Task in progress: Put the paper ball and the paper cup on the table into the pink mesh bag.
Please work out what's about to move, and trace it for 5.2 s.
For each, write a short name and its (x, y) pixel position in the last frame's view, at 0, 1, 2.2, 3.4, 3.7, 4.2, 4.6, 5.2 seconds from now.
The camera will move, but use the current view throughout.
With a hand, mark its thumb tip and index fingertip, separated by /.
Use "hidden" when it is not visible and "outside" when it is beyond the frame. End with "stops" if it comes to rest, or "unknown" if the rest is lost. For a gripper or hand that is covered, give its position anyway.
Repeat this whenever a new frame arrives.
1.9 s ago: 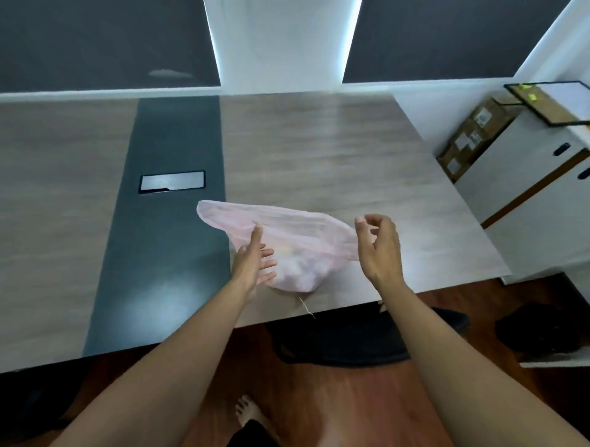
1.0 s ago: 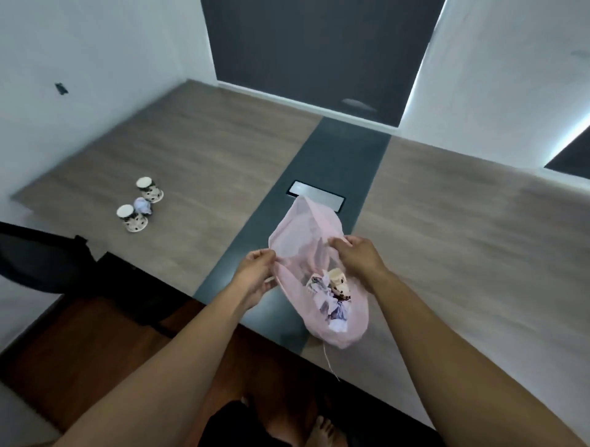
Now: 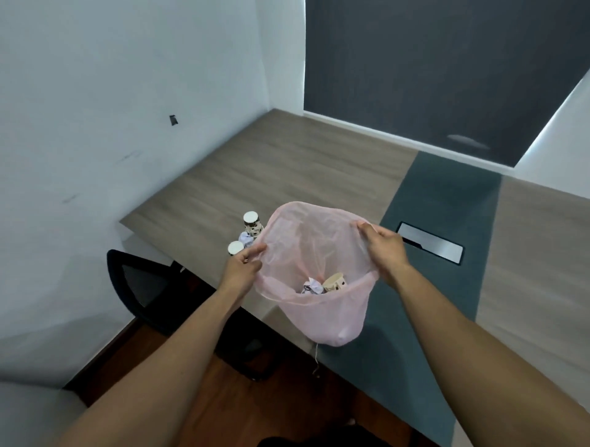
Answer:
pink mesh bag: (318, 272) (303, 237) (296, 239) (305, 247) (304, 241) (299, 238) (306, 240) (304, 245)
spotted paper cup: (236, 250) (240, 249) (308, 244) (271, 171) stops
crumpled paper ball: (246, 239) (246, 239) (246, 239) (251, 238) (268, 199) (326, 262) hidden hidden
left hand: (257, 268)/(267, 248) (246, 237)/(237, 236) (319, 253)/(323, 250) (256, 241)/(254, 237) (265, 205)/(267, 188) (317, 267)/(331, 250) (271, 187)/(274, 192) (255, 228)/(258, 219)
right hand: (359, 224)/(354, 228) (324, 193)/(324, 204) (323, 197)/(327, 213) (327, 206)/(326, 218) (326, 197)/(321, 200) (328, 198)/(323, 203) (327, 195)/(323, 197) (326, 202)/(324, 208)

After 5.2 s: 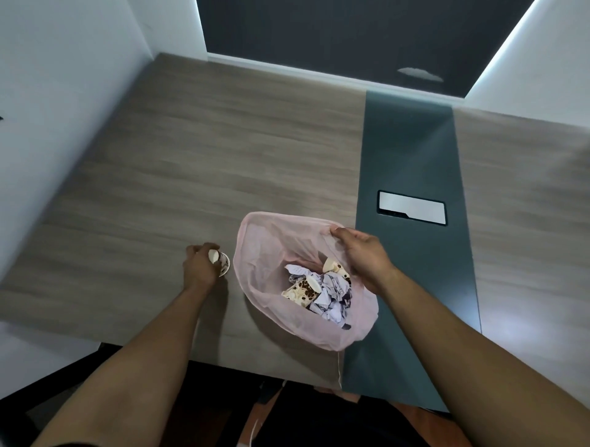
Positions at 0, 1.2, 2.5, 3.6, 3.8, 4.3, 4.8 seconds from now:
pink mesh bag: (302, 278) (303, 275) (204, 242) stops
spotted paper cup: (218, 262) (212, 228) stops
black mesh-back chair: (83, 392) (83, 392) (83, 392) outside outside outside outside
left hand: (220, 266)/(218, 251) (257, 237)/(233, 216) (126, 314)/(105, 295) outside/(123, 442) outside/(126, 441) outside outside
right hand: (329, 227)/(324, 233) (339, 218)/(330, 221) (296, 244)/(295, 247) outside outside/(179, 446) outside outside

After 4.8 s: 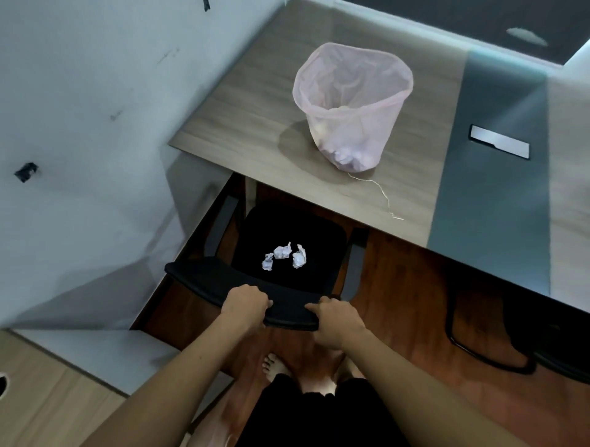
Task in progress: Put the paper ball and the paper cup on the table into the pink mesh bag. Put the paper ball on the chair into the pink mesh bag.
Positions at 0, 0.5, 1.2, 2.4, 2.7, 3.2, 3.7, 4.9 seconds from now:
pink mesh bag: (353, 106) (353, 106) (353, 106) (269, 141) (243, 173) (245, 190) (241, 215) (245, 218)
black mesh-back chair: (281, 272) (284, 276) (279, 305) stops
crumpled paper ball: (299, 257) (299, 257) (299, 257) (299, 257) (299, 257) (299, 257) (299, 257) (282, 261)
left hand: (262, 315)/(269, 294) (280, 330)/(270, 307) (316, 125)/(322, 133) (225, 128)/(227, 133) (197, 170)/(204, 171) (206, 180)/(209, 184) (191, 206)/(196, 209) (207, 205)/(213, 206)
right hand: (316, 327)/(307, 301) (304, 345)/(309, 310) (396, 50)/(389, 53) (303, 102)/(305, 111) (276, 141)/(280, 148) (280, 184)/(278, 194) (286, 206)/(279, 212) (283, 264)/(283, 257)

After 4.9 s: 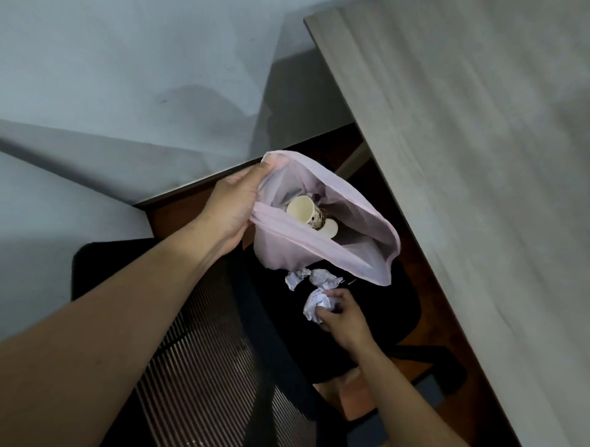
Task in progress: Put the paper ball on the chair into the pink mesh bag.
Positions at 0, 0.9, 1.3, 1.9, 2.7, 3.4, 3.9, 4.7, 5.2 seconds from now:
pink mesh bag: (318, 219) (315, 213) (322, 219) (327, 216) (320, 221) (324, 218) (327, 216) (322, 217) (329, 225)
crumpled paper ball: (318, 305) (308, 215) hidden hidden hidden hidden hidden hidden hidden
crumpled paper ball: (324, 278) (324, 278) (317, 279) (319, 306) (322, 203) hidden hidden hidden hidden
crumpled paper ball: (296, 278) (296, 278) (296, 278) (296, 278) (296, 278) (296, 278) (296, 278) (353, 247) (307, 235)
left hand: (276, 162)/(285, 168) (273, 167)/(280, 176) (276, 166)/(283, 176) (286, 168)/(292, 174) (284, 169)/(292, 182) (286, 166)/(292, 174) (291, 171)/(294, 179) (290, 177)/(295, 193) (288, 176)/(295, 187)
right hand: (317, 312)/(324, 300) (320, 227)/(315, 232) (314, 296)/(317, 272) (316, 318)/(318, 301) (315, 204)/(319, 190) (298, 275)/(297, 282) (295, 274)/(312, 268) (351, 247)/(344, 254) (296, 246)/(313, 228)

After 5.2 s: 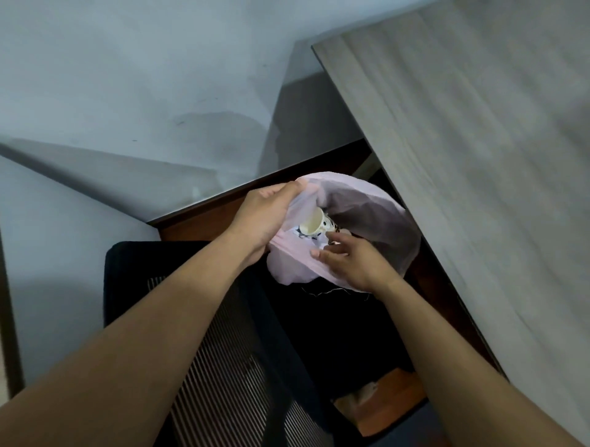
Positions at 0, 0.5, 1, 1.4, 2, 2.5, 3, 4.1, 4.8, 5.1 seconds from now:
pink mesh bag: (341, 230) (328, 245) (372, 202) outside outside outside stops
black mesh-back chair: (290, 346) (290, 346) (290, 346) (290, 346) (290, 346) (290, 346) (308, 325) (329, 311) (363, 281) (371, 278)
left hand: (302, 182)/(309, 193) (261, 132)/(280, 146) unknown
right hand: (310, 252)/(325, 236) (407, 261)/(458, 249) outside outside outside outside outside outside (524, 395)/(491, 397) (549, 362)/(515, 380)

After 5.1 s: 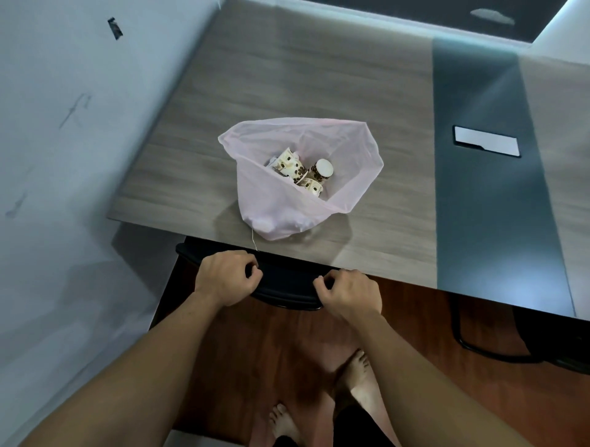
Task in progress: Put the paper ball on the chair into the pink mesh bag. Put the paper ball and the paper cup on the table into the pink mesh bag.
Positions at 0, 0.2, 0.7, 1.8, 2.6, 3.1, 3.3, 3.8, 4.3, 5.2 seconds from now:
pink mesh bag: (300, 175) (300, 175) (300, 175) (309, 198) outside outside outside outside outside outside
left hand: (255, 266)/(252, 269) (254, 265)/(251, 268) (259, 238)/(265, 253) (228, 214)/(245, 209) unknown
right hand: (320, 274)/(328, 285) (319, 273)/(328, 283) (354, 223)/(346, 251) (366, 105)/(360, 120) outside unknown

